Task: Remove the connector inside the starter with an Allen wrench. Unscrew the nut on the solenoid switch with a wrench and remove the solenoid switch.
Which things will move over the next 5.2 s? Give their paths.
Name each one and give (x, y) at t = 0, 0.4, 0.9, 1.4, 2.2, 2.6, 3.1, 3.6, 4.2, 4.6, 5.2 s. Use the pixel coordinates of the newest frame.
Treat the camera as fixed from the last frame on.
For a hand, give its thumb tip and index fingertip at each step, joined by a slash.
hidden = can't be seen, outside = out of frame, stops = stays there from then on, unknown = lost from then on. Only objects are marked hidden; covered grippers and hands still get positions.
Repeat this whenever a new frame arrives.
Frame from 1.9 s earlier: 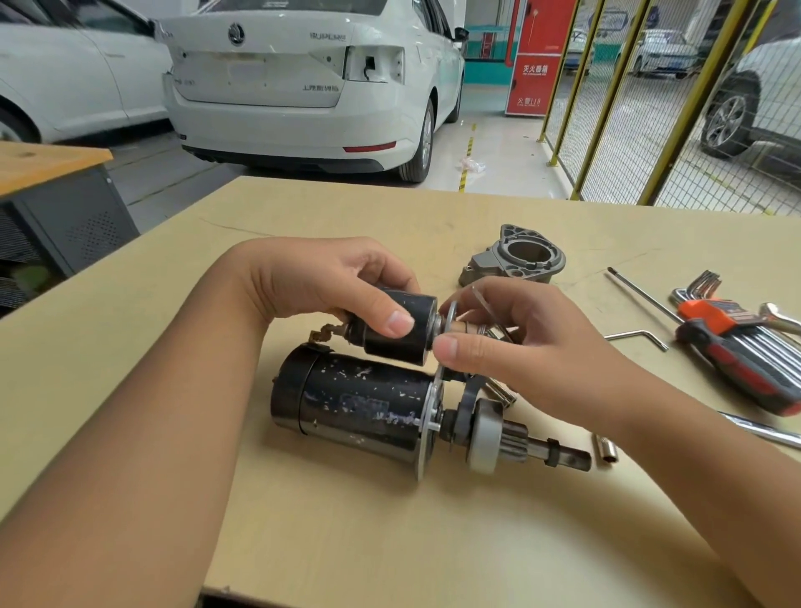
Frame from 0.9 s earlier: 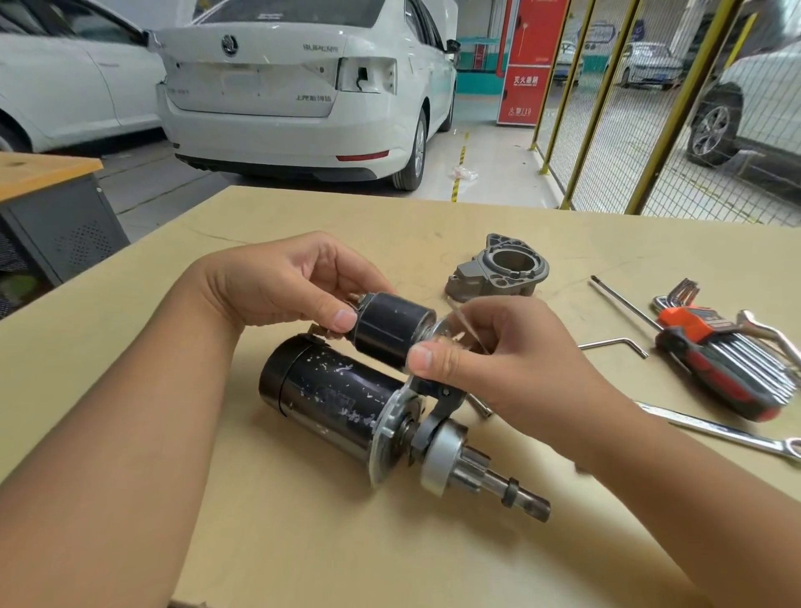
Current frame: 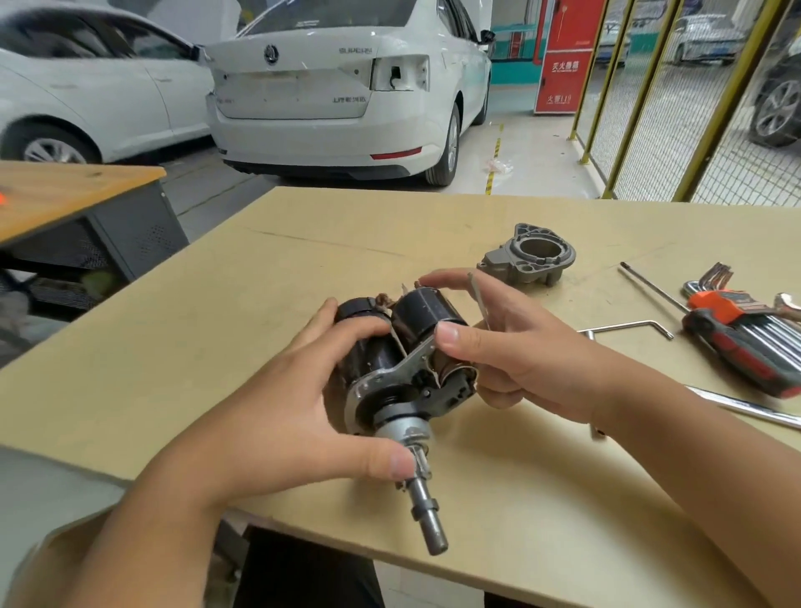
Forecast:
black starter motor with solenoid: (394, 376) (386, 360) (403, 334) (388, 346) (376, 336) (371, 338) (371, 336) (376, 341) (372, 290) (387, 276) (351, 202)
thin silver Allen key: (481, 303) (489, 313) (478, 317) (562, 297) (550, 332) stops
silver combination wrench: (726, 402) (726, 402) (726, 402) (726, 402) (725, 401) (754, 418) (632, 416) (588, 439) (596, 448) (595, 448) (572, 415)
small hex nut: hidden hidden hidden (438, 384) (434, 386) (432, 387) (432, 384) (433, 381) hidden hidden (281, 197)
left hand: (412, 485)/(404, 322) (372, 433)/(396, 324) (459, 402)/(426, 307) (374, 417)/(403, 345) (424, 376)/(405, 359) (428, 401)/(429, 360) (440, 392)/(427, 364) (402, 423)/(384, 302) (355, 297)/(373, 285) (391, 275)/(387, 252) (342, 203)/(317, 205)
right hand: (437, 335)/(416, 288) (437, 368)/(430, 296) (471, 362)/(447, 352) (571, 312)/(572, 317) (622, 382)/(640, 372) (640, 373)/(658, 362) (524, 391)/(525, 354) (489, 395)/(507, 414) (488, 398)/(505, 415) (485, 404)/(503, 421) (481, 374)/(500, 396)

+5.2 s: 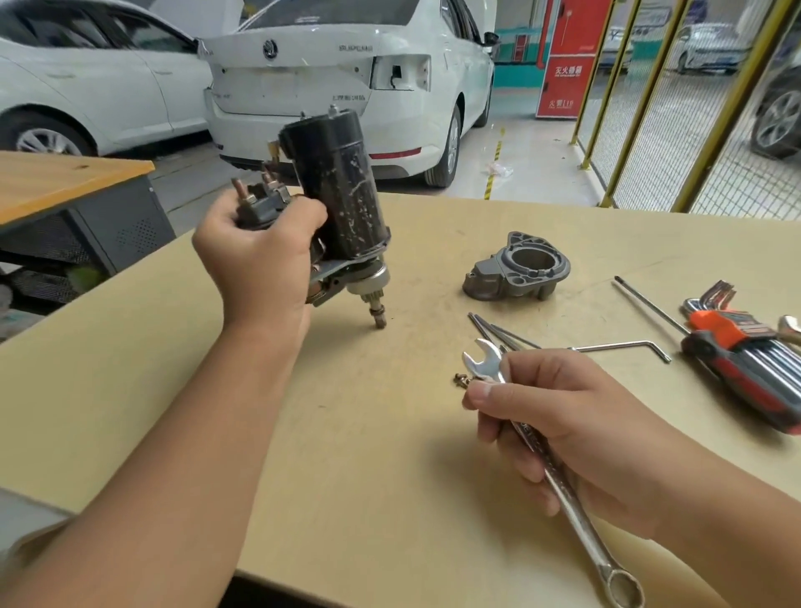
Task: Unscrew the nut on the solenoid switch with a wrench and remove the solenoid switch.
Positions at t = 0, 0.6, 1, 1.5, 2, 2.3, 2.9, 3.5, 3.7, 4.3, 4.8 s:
black starter motor with solenoid: (325, 207) (435, 333) (442, 335) (415, 335) (406, 362) (403, 368) (386, 402) (381, 395) (376, 399) (395, 390) (388, 386)
silver combination wrench: (554, 474) (538, 516) (561, 532) (444, 570) outside outside outside (414, 548) (407, 553) outside outside
small hex nut: (247, 201) (394, 351) (411, 356) (416, 381) (421, 412) (424, 434) (435, 497) (420, 486) (414, 489) (457, 475) (448, 465)
left hand: (317, 208)/(287, 210) (408, 354)/(406, 303) (419, 356)/(410, 313) (407, 386)/(407, 340) (385, 438)/(401, 369) (405, 425)/(392, 381) (430, 476)/(389, 421) (411, 476)/(389, 420) (417, 482)/(388, 422) (438, 479)/(416, 413) (421, 467)/(410, 404)
right hand: (461, 404)/(481, 428) (439, 403)/(453, 457) (448, 411)/(467, 466) (416, 385)/(399, 450) (400, 430)/(350, 488) (401, 434)/(345, 503) (420, 517)/outside (397, 550)/(430, 569) (399, 541)/(447, 563) (418, 496)/outside (412, 484)/outside

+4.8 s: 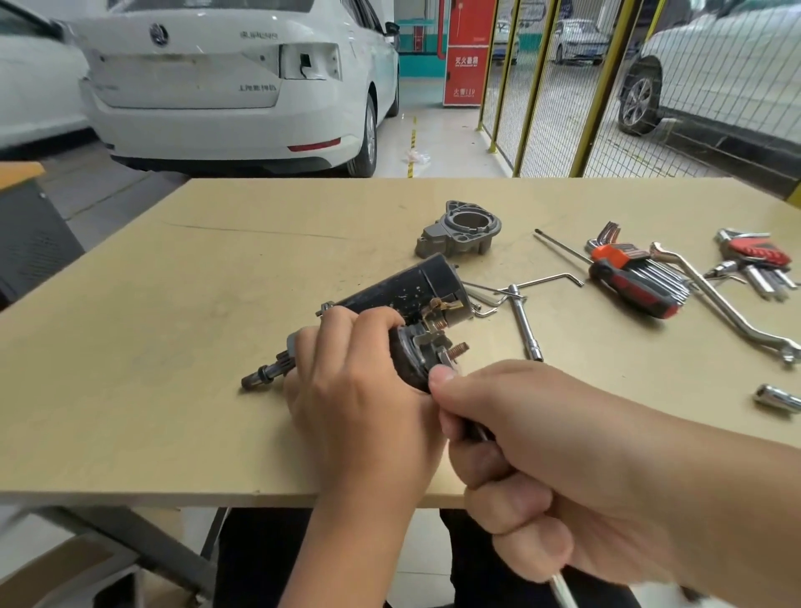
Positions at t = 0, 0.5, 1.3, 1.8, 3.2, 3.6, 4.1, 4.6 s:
black starter motor with solenoid: (386, 313) (387, 314) (388, 312) (384, 312) (338, 299) stops
silver combination wrench: (494, 458) (553, 447) (515, 498) (554, 465) (502, 298) stops
small hex nut: (447, 355) (438, 357) (445, 356) (440, 356) hidden (400, 335) stops
left hand: (424, 365)/(403, 328) (441, 370)/(402, 331) (427, 371)/(396, 325) (427, 370)/(398, 327) (384, 345)/(359, 309) (385, 349)/(356, 316) (379, 351)/(357, 317) (390, 346)/(357, 313)
right hand: (424, 369)/(460, 431) (445, 375)/(501, 426) (407, 386)/(425, 431) (427, 401)/(464, 431) (397, 318)/(419, 352) (406, 338)/(409, 353) (398, 324)/(417, 353) (395, 352)/(408, 350)

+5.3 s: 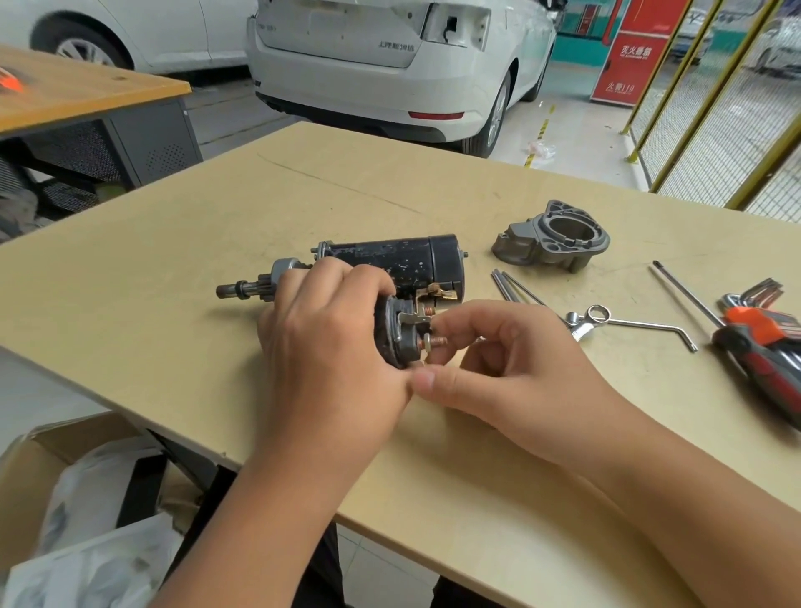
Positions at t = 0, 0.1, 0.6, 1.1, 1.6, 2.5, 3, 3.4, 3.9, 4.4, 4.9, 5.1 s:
small hex nut: (425, 341) (426, 341) (430, 343) (433, 344) hidden hidden (440, 346) (441, 346) (442, 347) stops
left hand: (426, 346)/(388, 298) (418, 342)/(388, 299) (421, 345)/(388, 299) (432, 352)/(389, 300) (412, 344)/(390, 301) (403, 354)/(391, 303) (419, 353)/(393, 302) (418, 352)/(391, 303) (420, 355)/(391, 302) stops
right hand: (412, 375)/(421, 348) (420, 356)/(425, 349) (413, 359)/(421, 353) (416, 378)/(422, 355) (420, 339)/(440, 375) (420, 343)/(448, 367) (422, 364)/(442, 367) (419, 357)/(445, 368) (425, 365)/(447, 357) (426, 370)/(447, 354) (426, 365)/(445, 365) (427, 366)/(444, 358)

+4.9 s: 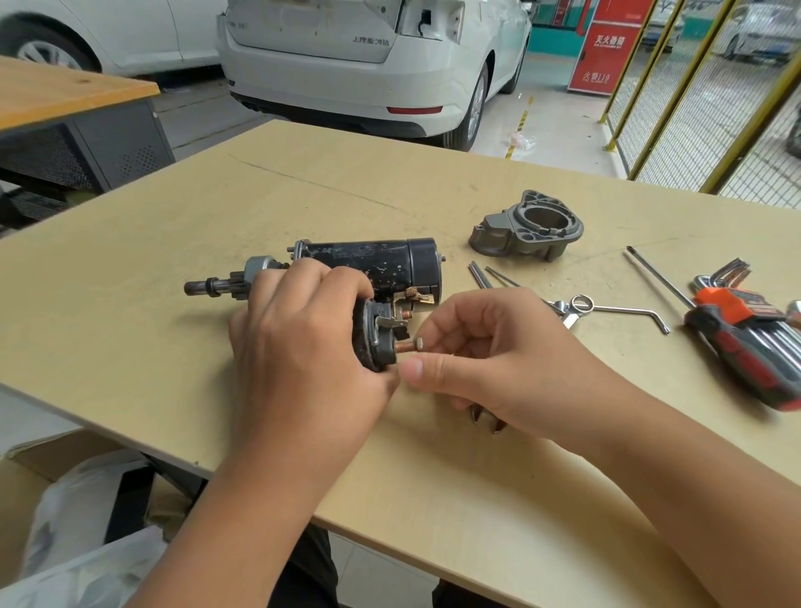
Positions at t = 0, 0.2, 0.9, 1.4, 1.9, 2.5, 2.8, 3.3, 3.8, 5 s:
black starter motor with solenoid: (350, 285) (350, 285) (352, 284) (352, 284) (337, 274) (345, 280) (344, 278) (349, 281) (361, 287) (396, 270)
silver combination wrench: (532, 367) (532, 367) (532, 367) (554, 362) (550, 365) (469, 420) (456, 426) (456, 425) (492, 397) (475, 409)
small hex nut: (418, 343) (420, 345) (436, 346) (445, 346) stops
left hand: (396, 354)/(367, 301) (399, 354)/(367, 302) (382, 359)/(367, 307) (380, 359)/(366, 306) (369, 344)/(340, 292) (369, 340)/(338, 290) (372, 337)/(337, 286) (386, 337)/(339, 292) (376, 338)/(351, 285) (384, 328)/(407, 267)
right hand: (400, 363)/(420, 361) (401, 363)/(419, 354) (468, 347)/(471, 325) (511, 400)/(517, 375) (475, 312)/(472, 350) (410, 351)/(404, 392) (402, 360)/(402, 392) (405, 343)/(397, 375) (426, 335)/(423, 377) (421, 311)/(407, 347)

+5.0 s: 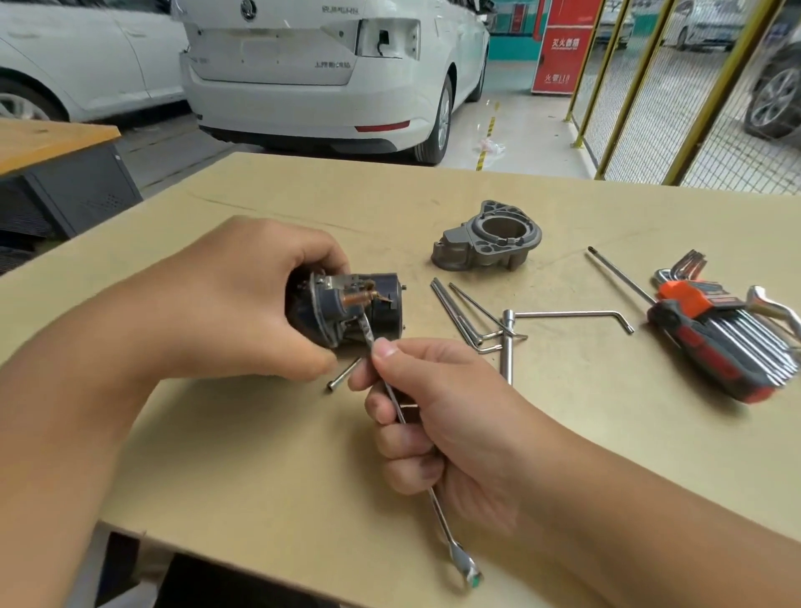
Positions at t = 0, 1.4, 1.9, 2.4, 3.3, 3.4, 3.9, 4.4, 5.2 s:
black starter motor with solenoid: (340, 305) (254, 338) (259, 348) (267, 357) (261, 349) (267, 358) (275, 360) (281, 325) (322, 252)
silver combination wrench: (416, 451) (298, 545) (310, 527) (266, 430) (316, 408) (313, 404) (365, 436) (346, 316) (414, 188)
left hand: (332, 367)/(353, 299) (288, 403)/(228, 324) (289, 416)/(240, 341) (278, 434)/(243, 354) (285, 433)/(250, 350) (289, 439)/(263, 353) (299, 436)/(280, 357) (283, 378)/(287, 300) (335, 223)/(353, 197)
right hand: (372, 343)/(358, 383) (274, 426)/(252, 474) (278, 423)/(266, 477) (255, 429)/(269, 478) (273, 421)/(326, 456) (279, 423)/(318, 460) (300, 433)/(347, 478) (309, 308)/(314, 310) (363, 191)/(373, 215)

